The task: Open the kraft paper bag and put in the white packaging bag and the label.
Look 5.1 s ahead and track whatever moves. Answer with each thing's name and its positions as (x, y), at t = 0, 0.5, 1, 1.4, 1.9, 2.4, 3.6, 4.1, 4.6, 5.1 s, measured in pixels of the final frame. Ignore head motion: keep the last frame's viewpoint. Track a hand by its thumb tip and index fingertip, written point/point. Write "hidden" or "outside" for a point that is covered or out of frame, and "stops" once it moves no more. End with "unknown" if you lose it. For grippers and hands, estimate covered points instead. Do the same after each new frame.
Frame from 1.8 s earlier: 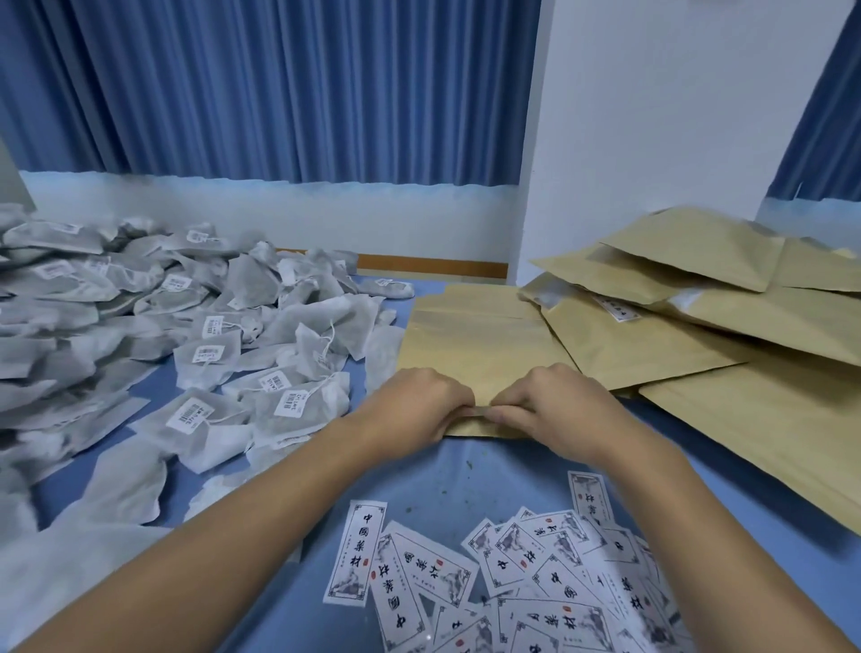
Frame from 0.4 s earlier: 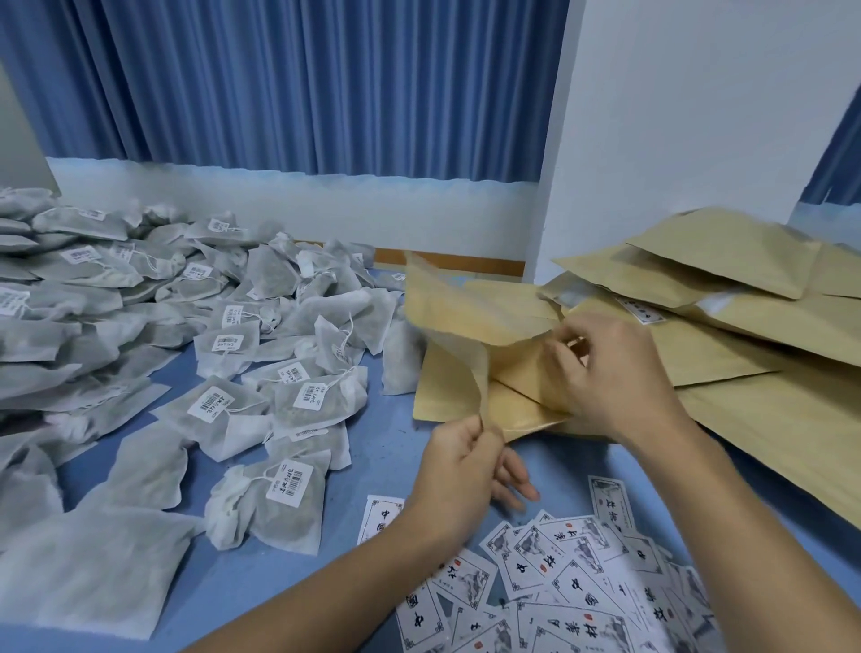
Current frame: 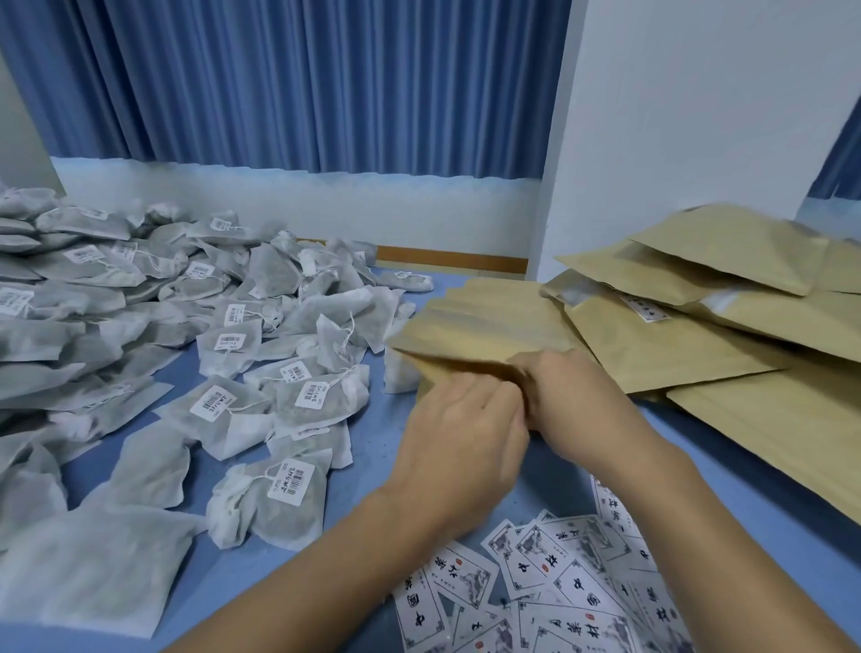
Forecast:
kraft paper bag: (484, 339) (482, 318) (479, 338) (484, 346) (488, 348) (487, 343) (479, 337) (485, 337) (478, 332) (478, 328)
printed paper label: hidden hidden hidden (556, 552) (561, 518) (493, 387) hidden hidden hidden hidden
white sachet: (323, 397) (323, 397) (323, 397) (323, 397) (323, 397) (323, 397) (304, 421) (438, 401) (495, 408) hidden
left hand: (514, 406)/(507, 421) (514, 326)/(507, 337) (526, 411)/(526, 411) (567, 587)/(535, 517) (532, 493)/(484, 482) (479, 366)/(475, 373) (364, 415)/(371, 369) (431, 421)/(444, 365) (471, 400)/(497, 387) (524, 385)/(522, 382)
right hand: (536, 395)/(517, 397) (576, 340)/(538, 319) (550, 347)/(511, 303) (551, 351)/(509, 314) (554, 345)/(514, 314) (546, 340)/(510, 312) (543, 351)/(498, 318) (543, 358)/(504, 322) (532, 346)/(496, 317) (542, 339)/(502, 301)

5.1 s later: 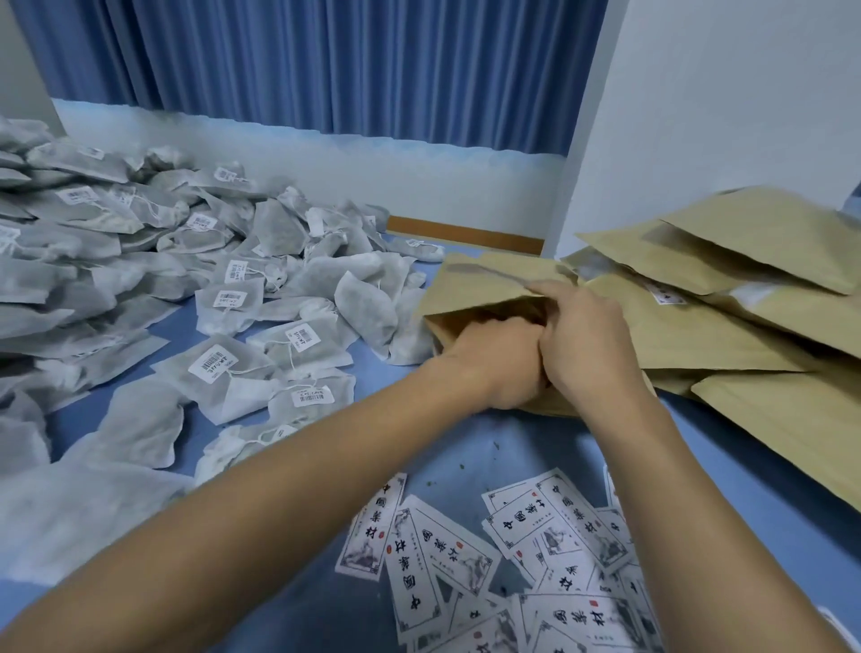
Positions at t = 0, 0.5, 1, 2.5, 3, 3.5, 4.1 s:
kraft paper bag: (495, 303) (501, 309) (502, 297) (523, 304) (498, 300) (494, 307) (498, 300)
white sachet: (366, 310) (384, 316) (532, 342) hidden hidden hidden hidden
white sachet: (410, 330) (410, 330) (410, 330) (462, 282) hidden hidden hidden
white sachet: (218, 377) (218, 377) (218, 377) (218, 377) (218, 377) (218, 377) (529, 344)
left hand: (540, 368)/(538, 365) (392, 333)/(391, 314) (511, 374)/(533, 340) (470, 326)/(471, 299) (542, 328)/(530, 309) (362, 360)/(331, 327) (501, 367)/(514, 339)
right hand: (565, 320)/(523, 275) (578, 325)/(535, 281) (575, 314)/(540, 276) (582, 327)/(547, 287) (572, 329)/(524, 289) (561, 338)/(524, 306) (551, 332)/(522, 297)

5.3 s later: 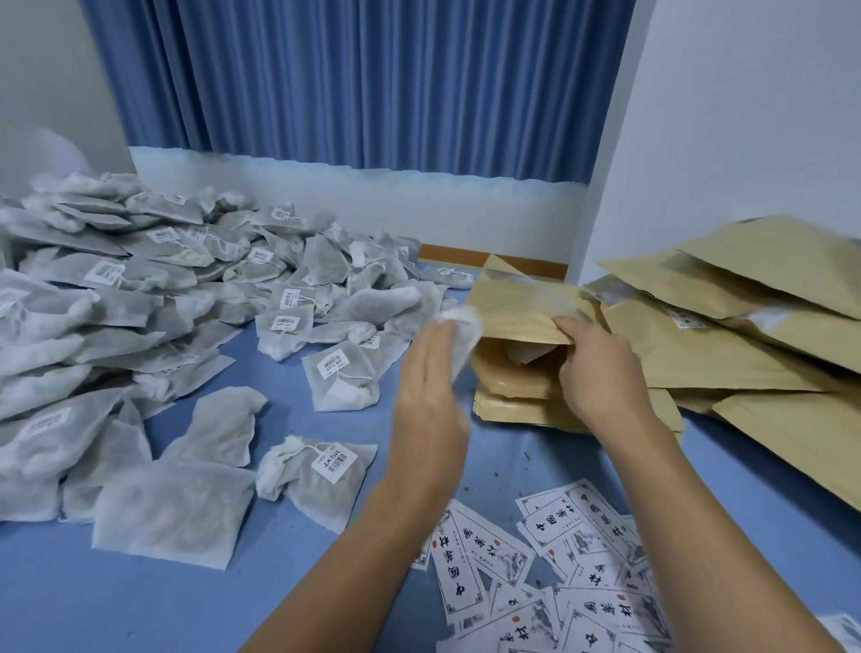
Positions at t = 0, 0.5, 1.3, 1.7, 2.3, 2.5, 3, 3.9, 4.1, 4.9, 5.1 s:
kraft paper bag: (531, 320) (518, 316) (538, 334) (512, 353) (504, 381) (515, 378) (563, 368) (559, 385) (559, 385) (548, 371) (543, 375)
left hand: (436, 395)/(445, 320) (548, 340)/(538, 303) (543, 389)/(515, 420) (492, 362)/(522, 379) (575, 434)/(563, 463) (580, 426)/(575, 453) (487, 391)/(488, 403) (552, 437)/(552, 461) (551, 440)/(549, 455) (499, 400)/(480, 426) (529, 423)/(519, 436)
right hand: (588, 359)/(550, 318) (579, 348)/(532, 291) (610, 314)/(574, 265) (571, 386)/(561, 356) (587, 433)/(580, 442) (602, 428)/(606, 446) (649, 415)/(656, 430) (554, 434)/(560, 454) (557, 432)/(557, 442) (620, 423)/(614, 423) (596, 430)/(595, 434)

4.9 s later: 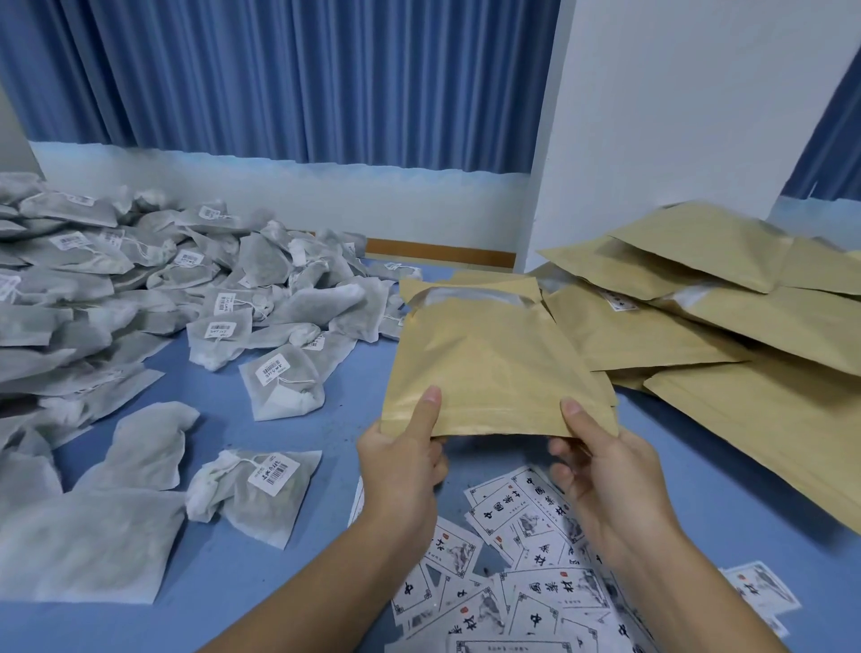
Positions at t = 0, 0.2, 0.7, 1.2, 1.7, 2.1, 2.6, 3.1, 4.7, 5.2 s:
kraft paper bag: (491, 361) (487, 365) (485, 370) (480, 368) (669, 225) stops
kraft paper bag: (586, 374) (586, 374) (586, 374) (586, 374) (586, 374) (586, 374) (513, 339) (463, 330) (466, 331) (461, 309)
left hand: (442, 394)/(423, 421) (472, 414)/(463, 428) (489, 420)/(485, 462) (428, 396)/(445, 392) (609, 330)/(576, 319) (506, 415)/(490, 372) (473, 389)/(458, 391) (449, 379)/(435, 396) (442, 415)/(448, 439) (470, 369)/(470, 371)
right hand: (556, 406)/(552, 407) (535, 415)/(535, 419) (509, 424)/(506, 428) (546, 413)/(539, 385) (608, 285)/(608, 278) (499, 396)/(500, 361) (499, 392)/(505, 397) (456, 402)/(457, 413) (522, 340)/(492, 322) (505, 341)/(478, 332)

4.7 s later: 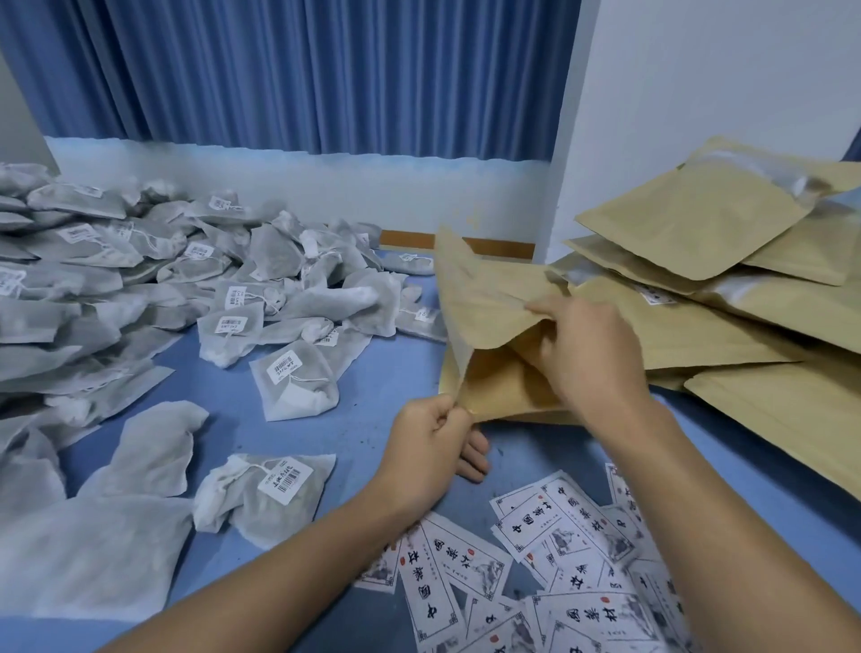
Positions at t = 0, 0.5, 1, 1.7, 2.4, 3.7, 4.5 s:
kraft paper bag: (500, 330) (490, 307) (490, 304) (485, 330) (485, 321) (486, 313) (469, 318)
printed paper label: hidden (584, 514) (584, 514) (570, 513) (488, 371) hidden hidden
white sachet: (295, 381) (295, 381) (295, 381) (295, 381) (295, 381) (364, 303) hidden
left hand: (464, 418)/(471, 443) (495, 368)/(495, 370) (521, 335)/(517, 308) (565, 527)/(495, 486) (494, 371)/(491, 383) (364, 334)/(368, 281) (522, 356)/(514, 338)
right hand: (552, 337)/(518, 317) (534, 338)/(503, 328) (540, 322)/(506, 277) (546, 340)/(502, 316) (533, 346)/(501, 333) (541, 341)/(513, 326) (538, 336)/(496, 302)

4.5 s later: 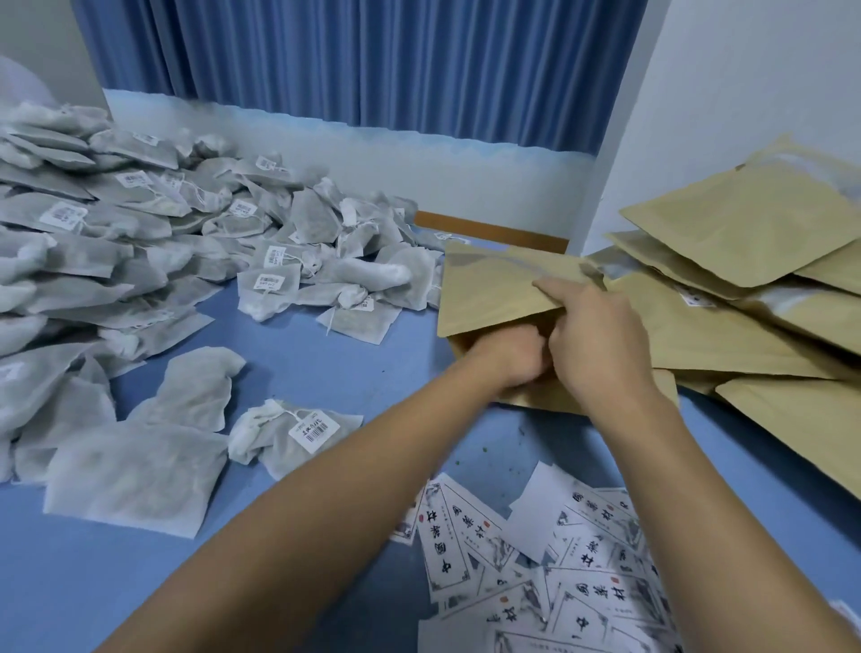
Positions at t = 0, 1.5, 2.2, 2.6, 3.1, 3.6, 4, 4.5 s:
kraft paper bag: (509, 296) (513, 284) (499, 283) (501, 277) (503, 276) (518, 280) (523, 285) (510, 275)
white sachet: (363, 275) (363, 275) (405, 259) (420, 248) hidden hidden hidden hidden
white sachet: (409, 277) (409, 277) (409, 277) (409, 277) (409, 277) (409, 277) (418, 260) hidden
left hand: (553, 342)/(546, 324) (522, 333)/(530, 333) (404, 253)/(398, 234) (397, 254)/(410, 224) (527, 288)/(530, 291) (453, 252)/(463, 255) (431, 284)/(439, 270) (529, 317)/(534, 303)
right hand: (574, 322)/(534, 285) (548, 323)/(503, 288) (572, 290)/(538, 267) (559, 283)/(534, 260) (559, 281)/(521, 272) (588, 290)/(553, 272) (588, 284)/(563, 258) (578, 287)/(536, 275)

